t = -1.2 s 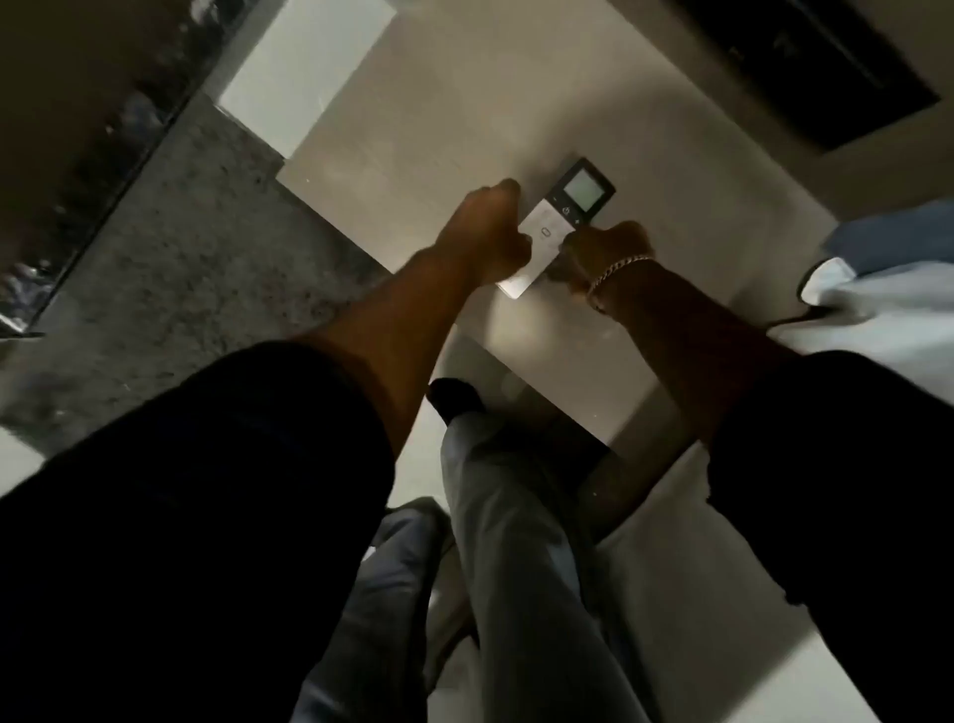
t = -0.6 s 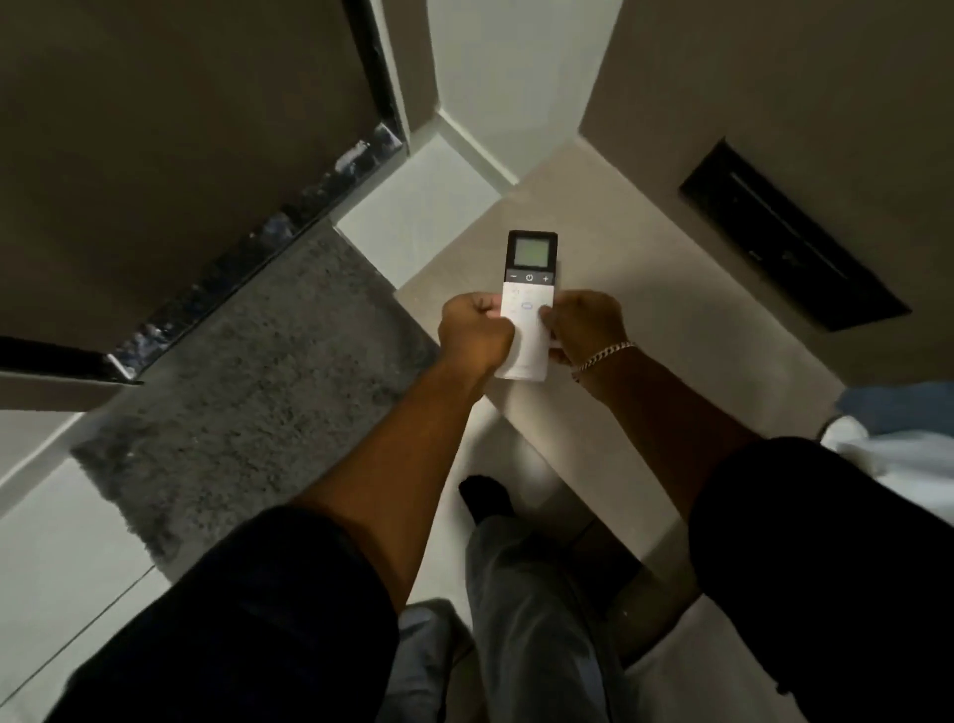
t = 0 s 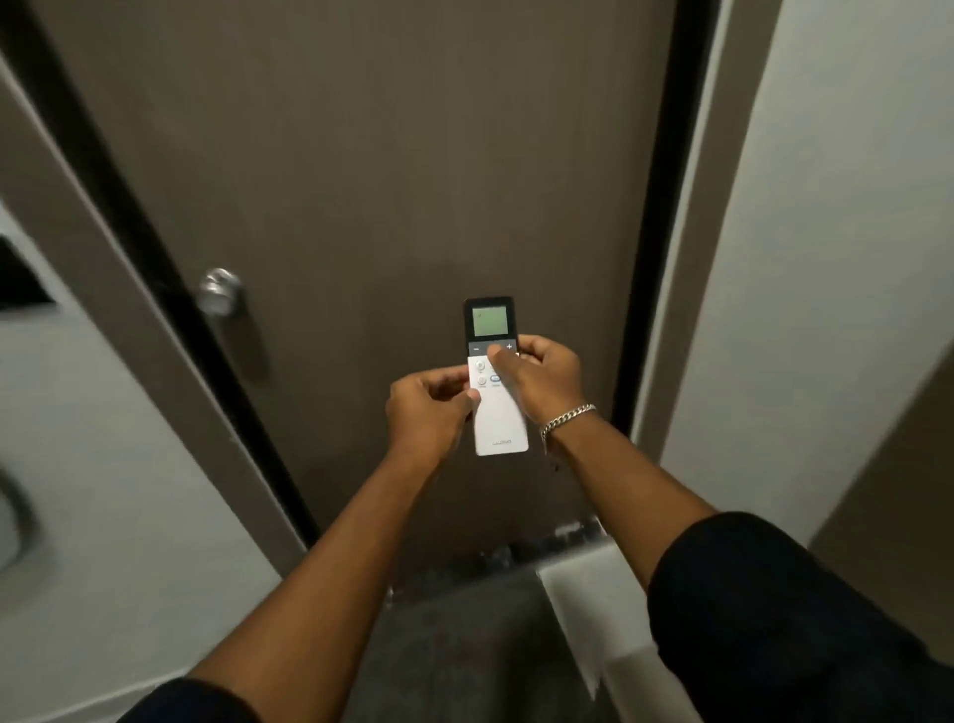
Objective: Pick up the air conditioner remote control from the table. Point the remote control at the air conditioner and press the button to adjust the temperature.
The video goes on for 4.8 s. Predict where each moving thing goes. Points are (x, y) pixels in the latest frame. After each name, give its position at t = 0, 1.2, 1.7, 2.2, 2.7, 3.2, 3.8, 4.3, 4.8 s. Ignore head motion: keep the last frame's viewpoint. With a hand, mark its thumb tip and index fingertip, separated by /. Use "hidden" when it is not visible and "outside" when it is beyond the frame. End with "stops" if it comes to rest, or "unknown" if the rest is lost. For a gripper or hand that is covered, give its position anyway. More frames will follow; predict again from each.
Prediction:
white and black air conditioner remote: (496, 376) hidden hidden hidden outside hidden hidden hidden hidden

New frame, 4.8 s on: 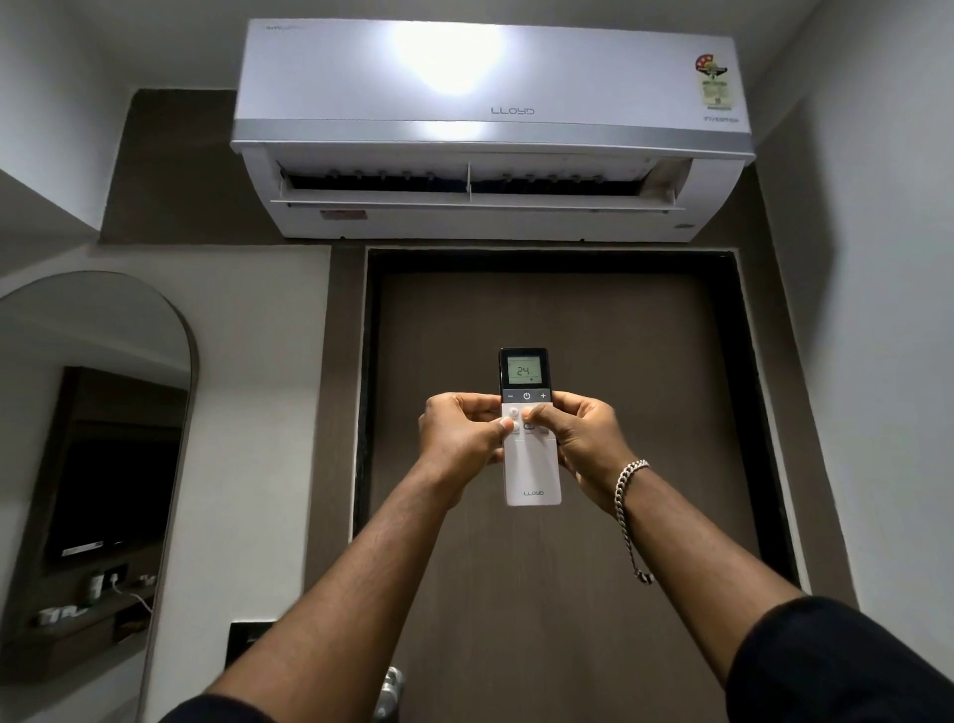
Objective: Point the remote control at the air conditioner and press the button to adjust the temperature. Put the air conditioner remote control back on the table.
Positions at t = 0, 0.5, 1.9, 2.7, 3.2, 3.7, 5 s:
white and black air conditioner remote: (529, 426) (532, 428) (529, 430) (531, 424) (540, 429) (606, 546) hidden
left hand: (515, 419)/(500, 403) (519, 421)/(503, 406) (515, 422)/(499, 408) (516, 417)/(501, 405) (526, 421)/(510, 411) (595, 553)/(586, 536) unknown
right hand: (530, 410)/(529, 394) (529, 412)/(527, 398) (529, 407)/(522, 402) (545, 393)/(533, 409) (554, 398)/(542, 414) (629, 541)/(623, 553) unknown

